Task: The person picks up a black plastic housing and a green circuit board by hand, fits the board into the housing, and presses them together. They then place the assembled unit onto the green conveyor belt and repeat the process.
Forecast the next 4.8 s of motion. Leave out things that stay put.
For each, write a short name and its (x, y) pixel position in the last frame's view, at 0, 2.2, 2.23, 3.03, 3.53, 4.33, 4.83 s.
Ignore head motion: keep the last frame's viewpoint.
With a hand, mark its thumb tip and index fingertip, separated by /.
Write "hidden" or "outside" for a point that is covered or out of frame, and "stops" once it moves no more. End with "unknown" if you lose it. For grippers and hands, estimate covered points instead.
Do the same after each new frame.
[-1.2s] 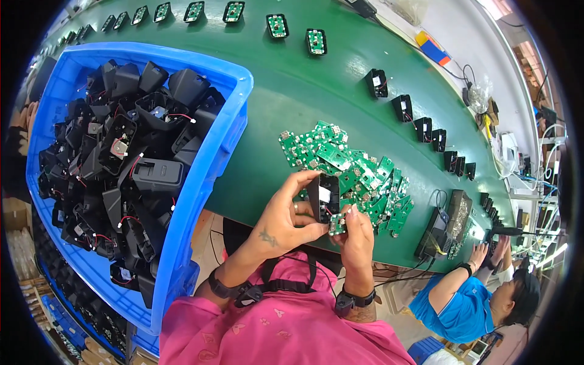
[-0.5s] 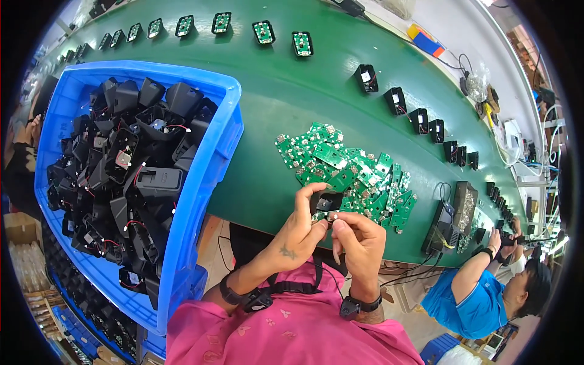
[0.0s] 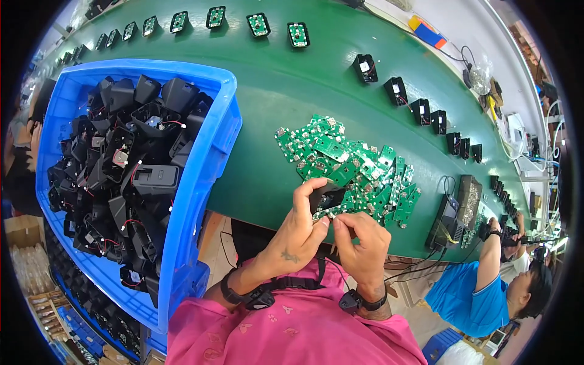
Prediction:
black plastic housing: (328, 197) (353, 225) (357, 223) (363, 207) (359, 200) (375, 176) (426, 207)
green circuit board: (325, 214) (361, 237) (361, 238) (362, 210) (358, 201) (372, 175) (366, 153)
left hand: (324, 219)/(318, 180) (335, 235)/(349, 205) (337, 234)/(349, 204) (328, 216)/(339, 185) (331, 206)/(335, 181) (341, 182)/(352, 161) (363, 220)/(385, 208)
right hand: (337, 223)/(339, 220) (346, 226)/(350, 234) (345, 226)/(350, 236) (344, 214)/(348, 221) (346, 203)/(351, 175) (357, 179)/(359, 153) (364, 213)/(383, 186)

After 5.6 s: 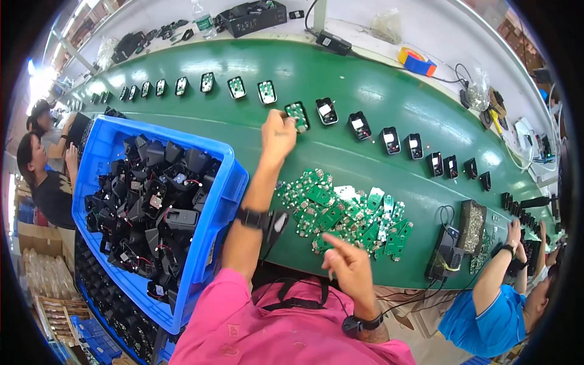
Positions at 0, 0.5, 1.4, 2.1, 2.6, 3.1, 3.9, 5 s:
black plastic housing: (297, 117) (310, 100) (249, 89) stops
green circuit board: (297, 117) (284, 109) (249, 89) stops
black plastic housing: (326, 111) (326, 111) (269, 221) (280, 202) (286, 206) (288, 208) (291, 211) (303, 207)
green circuit board: hidden hidden hidden (356, 214) (340, 223) (336, 216) (360, 213) (352, 223)
left hand: (292, 117)/(287, 118) (314, 107)/(299, 88) (289, 239)/(281, 209) (312, 242)/(301, 190) (320, 244)/(311, 192) (319, 237)/(305, 191) (324, 242)/(309, 194) (332, 235)/(315, 188)
right hand: (330, 254)/(324, 238) (342, 258)/(339, 245) (318, 189)/(308, 174) (353, 214)/(355, 202) (342, 214)/(330, 224) (340, 217)/(320, 214) (359, 209)/(350, 208) (348, 220)/(341, 227)

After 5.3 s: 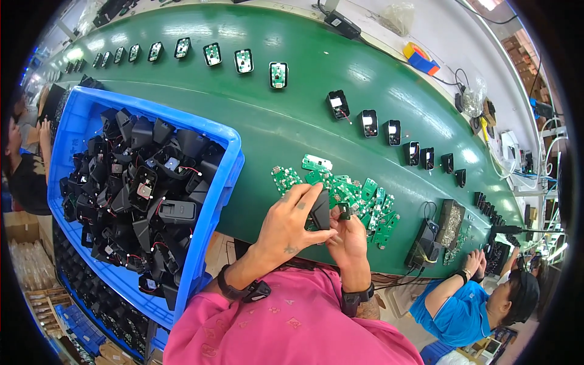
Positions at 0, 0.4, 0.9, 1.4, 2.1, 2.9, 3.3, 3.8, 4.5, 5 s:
black plastic housing: (319, 210) (319, 205) (322, 199) (322, 202) (318, 199) (320, 204) (329, 214) (331, 226) (307, 177) (308, 179)
green circuit board: (345, 211) (332, 213) (317, 213) (318, 216) (317, 214) (317, 218) (328, 226) (330, 240) (306, 177) (308, 180)
left hand: (330, 232)/(320, 185) (328, 231)/(324, 188) (317, 217)/(316, 184) (319, 218)/(318, 186) (314, 216)/(311, 183) (312, 222)/(316, 189) (319, 233)/(327, 196) (323, 230)/(333, 205) (298, 196)/(307, 166) (302, 189)/(309, 169)
right hand: (347, 208)/(337, 214) (345, 206)/(336, 214) (326, 217)/(323, 210) (331, 212)/(322, 209) (326, 223)/(328, 220) (323, 223)/(326, 221) (332, 226)/(333, 227) (333, 223)/(332, 233) (316, 190)/(322, 202) (317, 188)/(321, 166)

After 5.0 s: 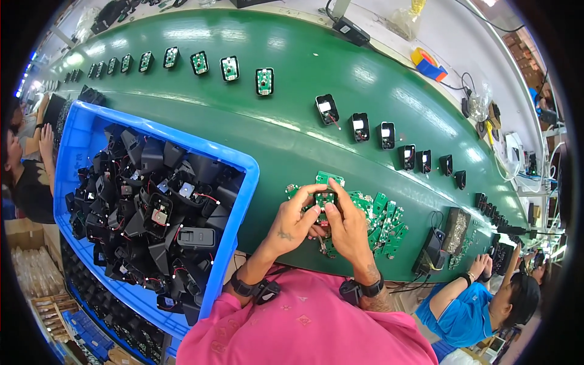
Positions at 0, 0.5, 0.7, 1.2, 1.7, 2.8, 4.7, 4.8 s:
black plastic housing: (325, 203) (320, 210) (322, 208) (308, 203) (298, 91) (285, 87) stops
green circuit board: (325, 204) (320, 210) (322, 208) (306, 202) (297, 90) (284, 86) stops
black plastic housing: (327, 109) (327, 109) (327, 109) (327, 109) hidden (278, 233) (329, 212) (336, 209)
left hand: (316, 207)/(322, 187) (315, 212)/(320, 192) (317, 212)/(322, 192) (305, 197)/(301, 179) (287, 201)/(285, 192) (287, 253)/(274, 217) (336, 228)/(333, 203) (331, 234)/(341, 200)
right hand: (330, 206)/(334, 184) (325, 207)/(328, 185) (327, 207)/(328, 185) (317, 221)/(313, 176) (298, 108)/(308, 74) (302, 243)/(299, 229) (352, 239)/(353, 229) (350, 238)/(347, 229)

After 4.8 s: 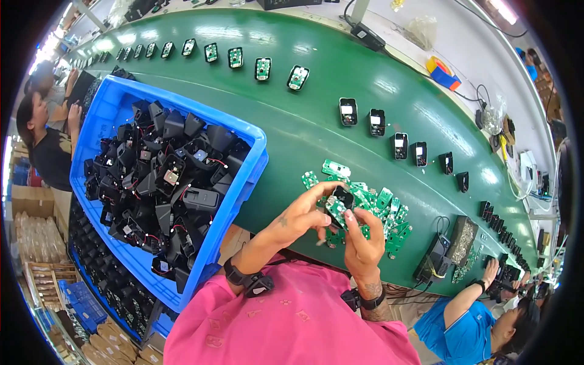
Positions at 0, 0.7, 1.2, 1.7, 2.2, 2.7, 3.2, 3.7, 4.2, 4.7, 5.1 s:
black plastic housing: (340, 200) (350, 206) (350, 206) (357, 197) (368, 197) (369, 206) (350, 203) (348, 201) (348, 194) (347, 198) (346, 200)
green circuit board: (336, 211) (344, 211) (344, 210) (356, 207) (367, 212) (367, 218) (348, 210) (350, 213) (342, 207) (348, 201) (347, 200)
left hand: (329, 215)/(343, 185) (336, 218)/(351, 193) (333, 222)/(347, 198) (339, 213)/(347, 185) (344, 217)/(352, 179) (342, 224)/(361, 191) (337, 216)/(346, 182) (334, 222)/(344, 195) (333, 204)/(342, 183) stops
right hand: (350, 227)/(346, 213) (347, 218)/(347, 209) (343, 224)/(343, 214) (353, 221)/(352, 217) (358, 223)/(360, 223) (354, 228)/(356, 227) (352, 211)/(351, 211) (353, 210)/(349, 214) (339, 216)/(340, 224) (346, 206)/(347, 220) (347, 204)/(350, 190)

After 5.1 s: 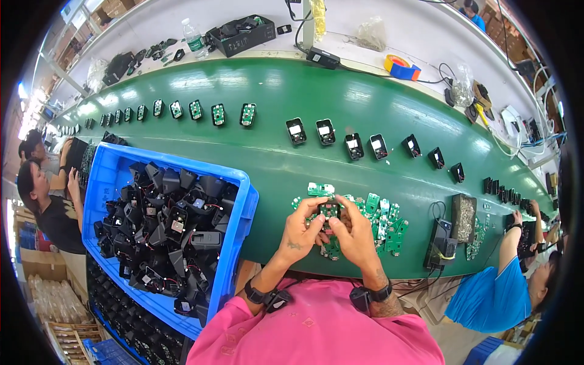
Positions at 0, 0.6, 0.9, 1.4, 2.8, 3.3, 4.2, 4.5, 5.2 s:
black plastic housing: (329, 213) (327, 214) (323, 214) (298, 197) (269, 123) stops
green circuit board: (329, 213) (327, 213) (323, 213) (298, 197) (269, 122) stops
black plastic housing: (296, 130) (296, 130) (296, 130) (296, 130) (284, 222) (319, 237) (323, 226) (319, 214) (328, 212)
green circuit board: hidden hidden hidden hidden hidden (323, 194) (332, 217) (328, 224) (330, 225)
left hand: (321, 217)/(323, 198) (322, 218)/(322, 199) (321, 217)/(324, 200) (301, 197)/(299, 180) (296, 225)/(294, 211) (321, 226)/(332, 231) (332, 236)/(334, 208) (332, 237)/(326, 198) (326, 230)/(331, 201)
right hand: (335, 217)/(335, 204) (331, 214)/(330, 197) (331, 212)/(329, 198) (313, 210)/(303, 178) (319, 194)/(323, 176) (333, 191)/(331, 175) (346, 226)/(344, 219) (347, 230)/(344, 225) (351, 225)/(343, 220)

